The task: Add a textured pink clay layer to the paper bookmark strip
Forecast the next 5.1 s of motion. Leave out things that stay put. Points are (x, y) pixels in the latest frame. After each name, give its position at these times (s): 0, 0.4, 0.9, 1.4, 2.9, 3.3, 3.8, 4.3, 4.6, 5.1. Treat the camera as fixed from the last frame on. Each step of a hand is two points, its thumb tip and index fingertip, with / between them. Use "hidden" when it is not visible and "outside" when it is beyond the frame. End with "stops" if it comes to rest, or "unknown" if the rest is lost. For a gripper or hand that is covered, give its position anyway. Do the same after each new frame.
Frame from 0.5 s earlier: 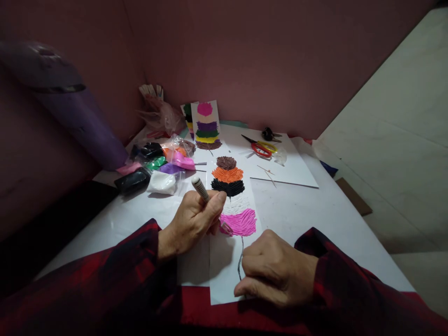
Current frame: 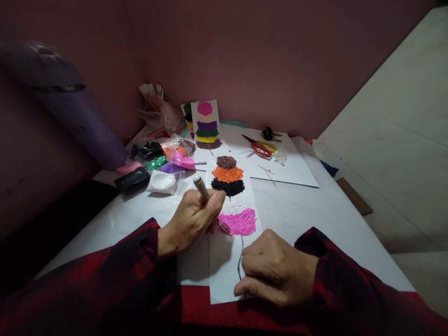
left hand: (223, 192)/(212, 222) (222, 191)/(209, 220) (221, 191)/(206, 221) (220, 189)/(202, 217) (221, 189)/(207, 217) (221, 192)/(208, 218) (223, 192)/(209, 223) (222, 193)/(206, 221) (220, 192)/(204, 220) (217, 193)/(202, 218)

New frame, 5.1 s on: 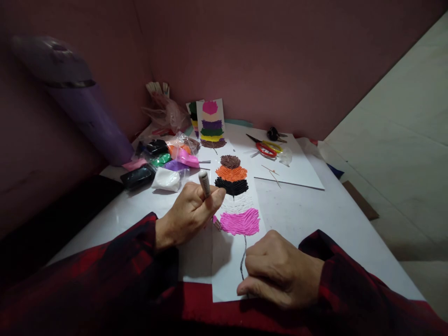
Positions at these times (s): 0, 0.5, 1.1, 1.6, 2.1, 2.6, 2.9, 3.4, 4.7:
metal fork with white patterned handle: (207, 191) (202, 187) (206, 189) (206, 188) (203, 188) (204, 189) (206, 190) (206, 190) (219, 266)
left hand: (223, 191)/(207, 216) (219, 183)/(204, 213) (222, 186)/(207, 216) (221, 187)/(206, 212) (220, 184)/(204, 212) (222, 185)/(206, 215) (223, 188)/(207, 217) (222, 189)/(206, 214) (261, 295)/(274, 245)
right hand: (237, 290)/(263, 288) (238, 290)/(264, 289) (237, 289)/(264, 288) (238, 290)/(265, 289) (237, 290)/(264, 289) (237, 289)/(264, 287) (238, 291)/(265, 289) (237, 290)/(263, 288) (262, 243)/(257, 222)

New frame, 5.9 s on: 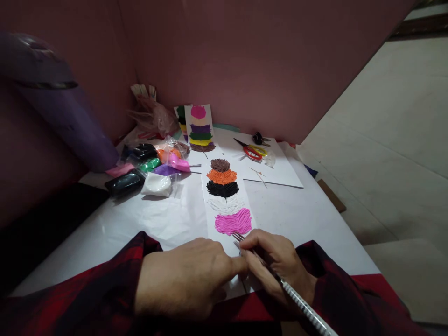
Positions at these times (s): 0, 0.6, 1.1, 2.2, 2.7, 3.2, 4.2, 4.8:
metal fork with white patterned handle: (277, 277) (298, 269) (295, 261) (296, 260) (282, 260) (278, 259) (282, 253) (279, 253)
left hand: (218, 290)/(237, 287) (223, 285)/(229, 292) (223, 277)/(235, 287) (226, 222)/(231, 234) (224, 283)/(232, 296) (222, 283)/(230, 296) stops
right hand: (246, 247)/(241, 252) (250, 239)/(246, 241) (260, 234)/(258, 232) (259, 235)/(266, 261) (249, 237)/(259, 261) (248, 236)/(261, 261) (253, 233)/(268, 258) (251, 232)/(263, 257)

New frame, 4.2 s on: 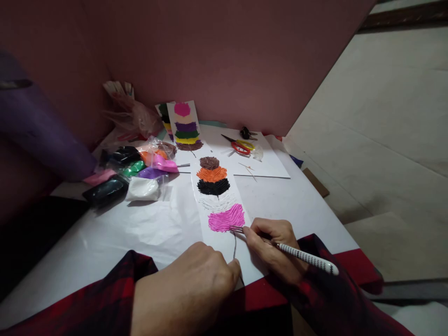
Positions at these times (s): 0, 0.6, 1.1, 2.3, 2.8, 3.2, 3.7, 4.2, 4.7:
metal fork with white patterned handle: (274, 244) (271, 243) (270, 244) (273, 244) (284, 244) (281, 245) (279, 243) (281, 243) (282, 242)

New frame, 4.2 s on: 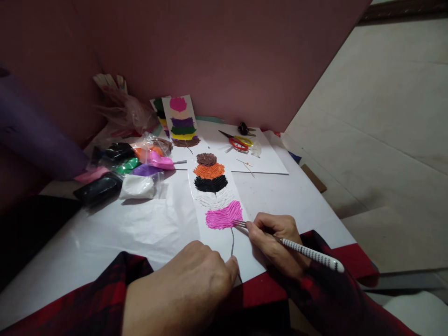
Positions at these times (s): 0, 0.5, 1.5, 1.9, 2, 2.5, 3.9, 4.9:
metal fork with white patterned handle: (279, 240) (280, 239) (281, 262) (270, 279) (267, 273) (277, 257) (209, 220) (210, 222)
left hand: (216, 283)/(225, 291) (213, 281)/(223, 291) (227, 273)/(228, 284) (255, 267)/(255, 266) (254, 266)/(259, 252) (239, 257)/(245, 254) (229, 222)/(222, 228) (226, 225)/(222, 234)
right hand: (247, 223)/(262, 244) (248, 224)/(266, 245) (248, 233)/(261, 256) (250, 261)/(255, 278) (249, 257)/(255, 276) (250, 246)/(256, 265) (242, 209)/(256, 232) (244, 219)/(264, 236)

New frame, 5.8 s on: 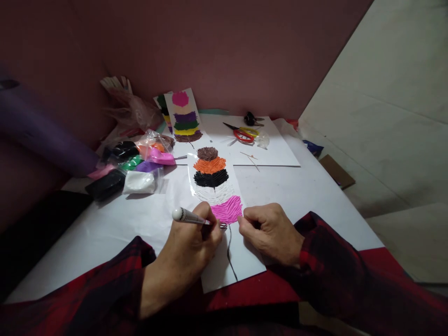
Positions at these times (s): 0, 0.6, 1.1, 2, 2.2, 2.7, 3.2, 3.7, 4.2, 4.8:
metal fork with white patterned handle: (199, 220) (197, 218) (198, 217) (194, 216) (194, 217) (192, 218) (198, 221) (195, 218) (193, 214) (186, 211)
left hand: (217, 223)/(212, 232) (218, 219)/(209, 229) (218, 219)/(212, 230) (210, 222)/(209, 233) (210, 222)/(210, 232) (212, 221)/(208, 234) (211, 222)/(210, 232) (208, 222)/(208, 232) (205, 222)/(206, 231) (201, 221)/(200, 231)

